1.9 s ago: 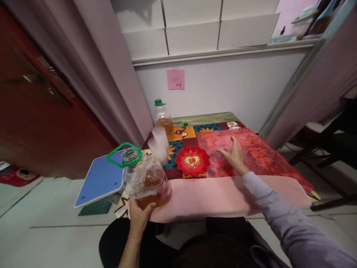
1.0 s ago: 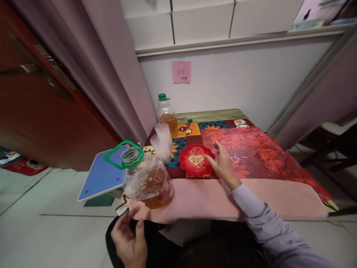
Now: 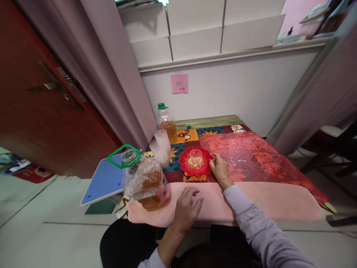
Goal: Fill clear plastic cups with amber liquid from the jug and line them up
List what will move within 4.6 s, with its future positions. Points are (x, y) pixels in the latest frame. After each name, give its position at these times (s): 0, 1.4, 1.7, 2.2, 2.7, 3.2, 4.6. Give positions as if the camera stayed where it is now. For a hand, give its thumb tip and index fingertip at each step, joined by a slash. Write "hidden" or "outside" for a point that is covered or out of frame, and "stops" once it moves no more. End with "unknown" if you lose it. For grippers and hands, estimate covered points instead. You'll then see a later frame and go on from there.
large clear jug with green handle: (147, 183) (147, 183) (147, 183) (147, 183) (147, 183) (148, 185) (168, 171)
left hand: (200, 199)/(200, 195) (183, 135)/(193, 162) (185, 137)/(194, 164) (206, 163)/(200, 180) (151, 214)/(114, 202) (159, 198)/(143, 178) (175, 184)/(158, 168)
right hand: (212, 160)/(211, 155) (215, 134)/(207, 157) (217, 136)/(210, 159) (222, 141)/(214, 158) (167, 195)/(170, 173) (168, 196)/(167, 180) unknown

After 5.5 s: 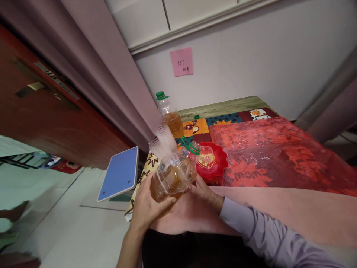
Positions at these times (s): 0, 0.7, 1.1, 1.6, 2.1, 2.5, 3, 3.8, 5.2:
left hand: (172, 195)/(157, 170) (167, 198)/(153, 174) (168, 197)/(155, 173) (170, 195)/(157, 171) (170, 193)/(159, 169) (171, 190)/(160, 166) (171, 191)/(160, 166) stops
right hand: (186, 188)/(179, 165) (183, 190)/(175, 173) (187, 181)/(176, 172) (190, 177)/(177, 170) (191, 175)/(174, 173) (192, 173)/(177, 171) (193, 173)/(176, 170) (194, 172)/(177, 172) (195, 170)/(177, 169)

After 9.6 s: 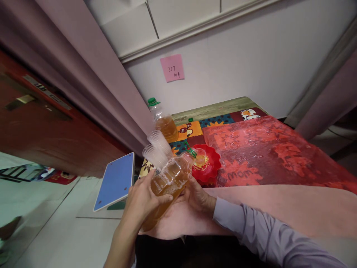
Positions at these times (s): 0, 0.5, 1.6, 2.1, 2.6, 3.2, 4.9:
large clear jug with green handle: (168, 182) (168, 183) (167, 180) (149, 190) (133, 201) (136, 198) hidden
clear plastic cup: (201, 159) (201, 159) (201, 159) (201, 159) (201, 159) (201, 157) (268, 113)
left hand: (167, 194)/(155, 169) (166, 194)/(154, 170) (167, 194)/(153, 170) (154, 206)/(137, 190) (144, 216)/(142, 211) (146, 216)/(146, 209) unknown

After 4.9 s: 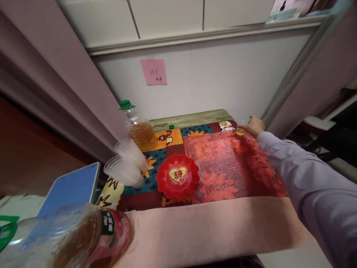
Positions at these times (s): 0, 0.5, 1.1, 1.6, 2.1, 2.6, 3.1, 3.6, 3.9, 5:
large clear jug with green handle: hidden hidden (88, 237) (93, 234) (91, 235) (85, 238) (85, 239) (81, 242) (74, 247) (129, 206)
clear plastic cup: hidden hidden hidden (124, 169) (118, 153) (180, 170) (178, 174) stops
right hand: (237, 127)/(250, 118) (239, 119)/(250, 115) (144, 172)/(141, 173) (122, 173)/(126, 173) (119, 162)/(119, 164) (182, 172)/(182, 174) (180, 176)/(177, 171) (115, 248)/(128, 206) outside/(110, 212) (132, 227)/(127, 206)

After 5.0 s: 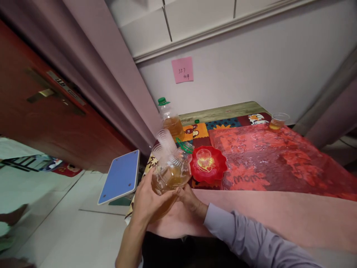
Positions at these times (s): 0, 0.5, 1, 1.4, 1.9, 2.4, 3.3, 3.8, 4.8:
right hand: (175, 189)/(167, 178) (179, 185)/(167, 179) (182, 182)/(168, 178) (184, 181)/(167, 179) stops

